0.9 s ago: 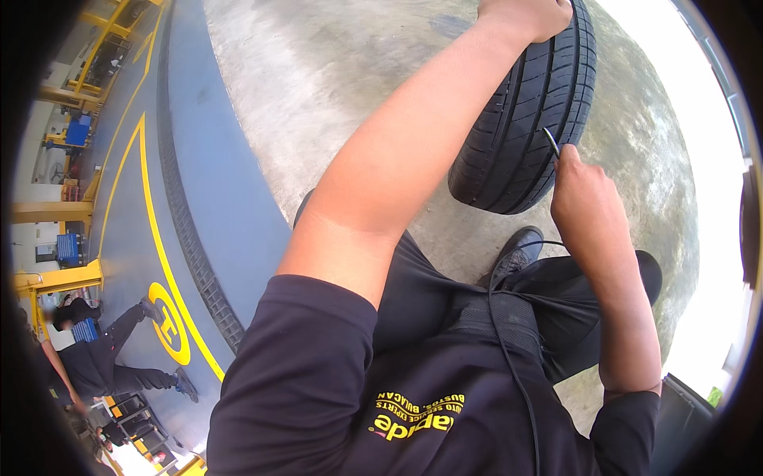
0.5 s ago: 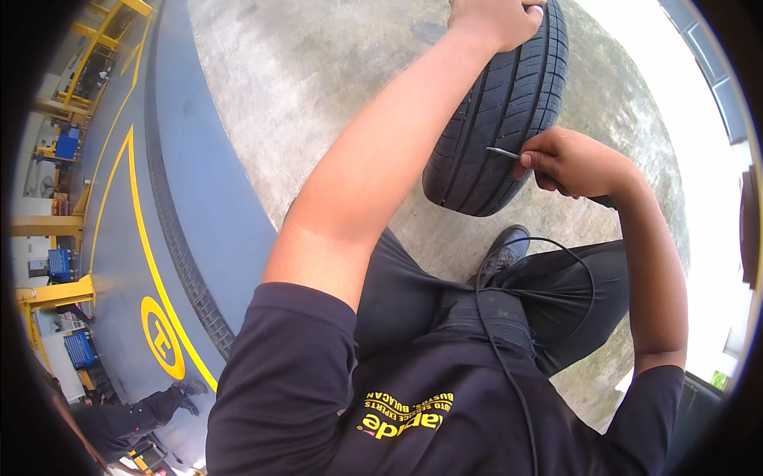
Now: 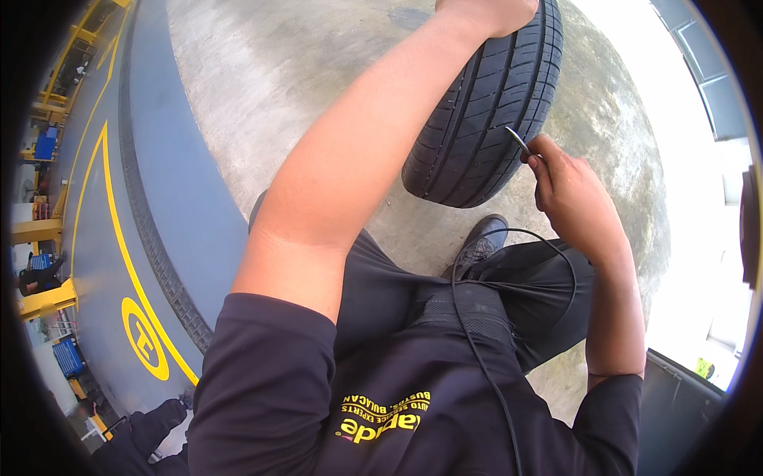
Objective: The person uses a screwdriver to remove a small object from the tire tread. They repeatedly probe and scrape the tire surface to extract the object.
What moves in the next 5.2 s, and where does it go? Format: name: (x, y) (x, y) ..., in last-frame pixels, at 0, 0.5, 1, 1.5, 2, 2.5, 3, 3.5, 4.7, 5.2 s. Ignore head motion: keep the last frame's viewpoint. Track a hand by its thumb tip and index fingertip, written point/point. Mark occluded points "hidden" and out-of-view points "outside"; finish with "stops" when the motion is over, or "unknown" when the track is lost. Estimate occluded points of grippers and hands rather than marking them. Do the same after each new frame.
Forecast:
black-handled screwdriver: (548, 186) (534, 207) (529, 197) (533, 221) (514, 220) (543, 213) (534, 197) (526, 221) (537, 198) (547, 196)
black car tire: (484, 98) (491, 98) (491, 85) (484, 90) (488, 93) (493, 100) (496, 95) (504, 99) (496, 83) (484, 96)
right hand: (534, 162)/(534, 164) (518, 161)/(526, 172) (499, 196)/(497, 199) (518, 195)/(510, 199) (501, 185)/(499, 185) (508, 169)/(513, 186) (496, 170)/(505, 184) (498, 168)/(509, 196) (512, 152)/(518, 149) (505, 158)/(505, 169)

